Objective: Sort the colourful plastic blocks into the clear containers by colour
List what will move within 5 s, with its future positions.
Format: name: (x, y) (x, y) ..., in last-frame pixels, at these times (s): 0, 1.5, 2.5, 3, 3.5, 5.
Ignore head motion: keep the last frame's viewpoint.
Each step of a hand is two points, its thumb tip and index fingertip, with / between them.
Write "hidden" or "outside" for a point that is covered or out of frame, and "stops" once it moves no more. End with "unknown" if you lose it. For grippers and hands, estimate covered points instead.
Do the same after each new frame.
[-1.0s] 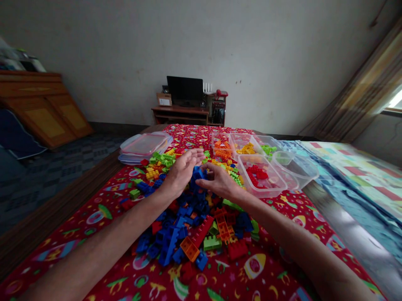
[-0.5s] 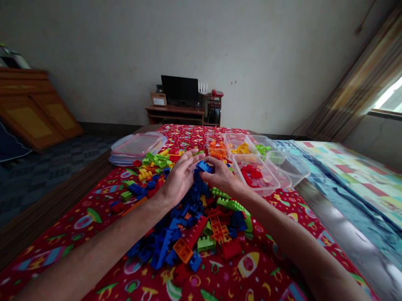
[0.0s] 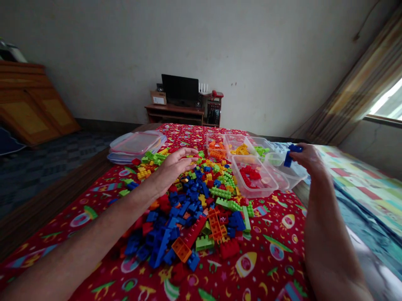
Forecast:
handful of blue blocks: hidden (199, 170) (204, 165) (233, 139) (281, 158) hidden
left hand: (197, 158)/(198, 154) (194, 165)/(195, 159) (196, 188)/(198, 183) (195, 179)/(193, 178) (191, 176)/(193, 175) (193, 163)/(194, 164)

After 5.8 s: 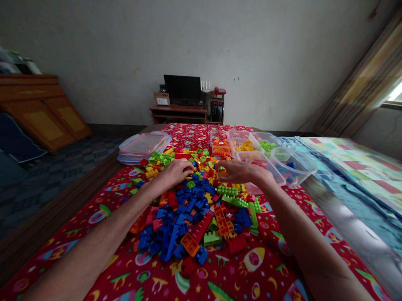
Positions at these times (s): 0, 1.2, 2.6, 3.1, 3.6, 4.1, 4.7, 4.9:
yellow block: (221, 171) (240, 138) hidden hidden hidden hidden hidden hidden
left hand: (191, 171)/(194, 172) (192, 153)/(194, 155) (154, 152)/(156, 156) (179, 162)/(179, 165) (179, 146)/(180, 147) (200, 146)/(203, 153) (189, 170)/(193, 166) (193, 175)/(195, 173)
right hand: (220, 180)/(216, 174) (232, 142)/(234, 142) (210, 168)/(206, 171) (210, 169)/(206, 171) (211, 168)/(207, 170) (215, 162)/(212, 167) (204, 187)/(202, 182) (210, 182)/(206, 179)

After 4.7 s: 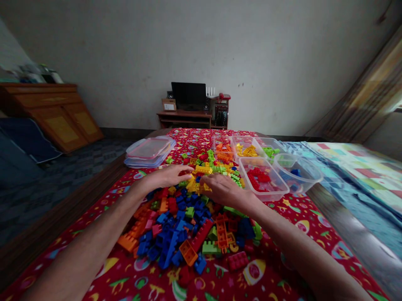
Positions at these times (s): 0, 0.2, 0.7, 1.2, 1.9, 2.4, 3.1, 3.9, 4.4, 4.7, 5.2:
handful of yellow blocks: (203, 171) (203, 171) (203, 172) (216, 166) (232, 159) hidden hidden hidden hidden hidden hidden
handful of yellow blocks: hidden hidden hidden hidden hidden (192, 180) (191, 179) (211, 171) (245, 133) hidden hidden
left hand: (191, 175)/(195, 171) (194, 180)/(197, 178) (198, 175)/(204, 169) (208, 177)/(208, 167) (203, 177)/(205, 174) (196, 187)/(204, 176) (191, 191)/(203, 173) (207, 184)/(198, 150) (179, 160)/(186, 153) (175, 169)/(177, 164) (185, 175)/(185, 170)
right hand: (205, 192)/(203, 187) (211, 187)/(207, 185) (205, 198)/(200, 190) (214, 172)/(211, 163) (231, 167)/(226, 164) (245, 137)/(249, 128) (203, 193)/(200, 185) (201, 173)/(202, 165) (241, 139)/(240, 133) (237, 136)/(238, 131) (210, 166)/(206, 168)

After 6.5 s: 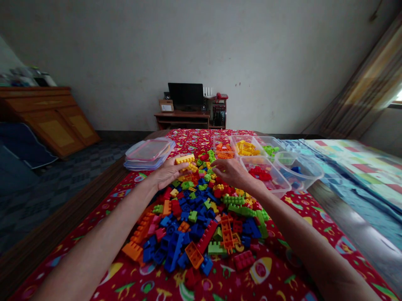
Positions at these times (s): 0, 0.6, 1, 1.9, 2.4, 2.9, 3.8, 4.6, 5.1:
handful of yellow blocks: (186, 162) (206, 174) (213, 180) (242, 150) (249, 139) hidden hidden hidden hidden
left hand: (193, 164)/(192, 158) (208, 171)/(212, 167) (198, 167)/(202, 164) (197, 166)/(200, 163) (195, 166)/(199, 164) (192, 168)/(197, 165) (194, 177)/(201, 166) (201, 178)/(205, 173) (190, 165)/(188, 168)
right hand: (214, 169)/(210, 168) (207, 181)/(201, 173) (214, 185)/(211, 184) (237, 161)/(239, 157) (246, 145)/(248, 140) (246, 135)/(243, 133) (219, 176)/(218, 175) (220, 172)/(216, 174) (211, 189)/(209, 187)

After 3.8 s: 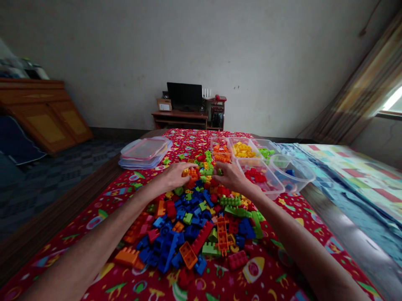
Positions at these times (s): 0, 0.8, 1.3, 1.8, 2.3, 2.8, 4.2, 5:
handful of green blocks: hidden hidden (177, 163) (171, 190) (171, 191) (208, 180) (272, 134) hidden
left hand: (190, 177)/(197, 166) (198, 178)/(201, 173) (187, 165)/(185, 168) (175, 198)/(175, 192) (176, 196)/(174, 193) (191, 184)/(186, 184) (201, 190)/(205, 191) (216, 265)/(238, 257)
right hand: (215, 177)/(214, 176) (216, 173)/(212, 175) (207, 189)/(205, 188) (214, 172)/(209, 165) (206, 183)/(199, 179) (203, 187)/(202, 180) (268, 131)/(269, 136) (230, 221)/(219, 208)

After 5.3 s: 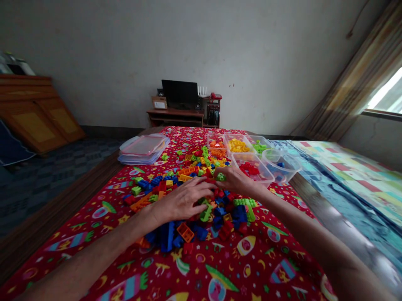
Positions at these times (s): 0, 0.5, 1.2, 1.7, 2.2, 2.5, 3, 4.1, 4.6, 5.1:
handful of green blocks: (220, 176) (216, 165) (211, 169) (211, 171) (216, 167) (213, 169) (206, 175) hidden hidden hidden
pile of mixed colourful blocks: (190, 204) (191, 204) (192, 206) (192, 206) (192, 206) (192, 206) (192, 206) (192, 206) (190, 204) (188, 193)
left hand: (205, 207)/(215, 201) (202, 192)/(207, 186) (202, 179)/(197, 163) (199, 179)/(203, 171) (195, 193)/(202, 187) (194, 178)/(196, 162) (199, 180)/(201, 165) (178, 163)/(183, 161) (141, 227)/(145, 189) (184, 230)/(183, 192)
right hand: (216, 184)/(213, 178) (216, 169)/(209, 161) (207, 176)/(202, 167) (205, 178)/(203, 171) (207, 174)/(210, 172) (209, 179)/(200, 165) (196, 182)/(199, 174) (249, 130)/(250, 129) (247, 266)/(223, 243) (207, 215)/(195, 208)

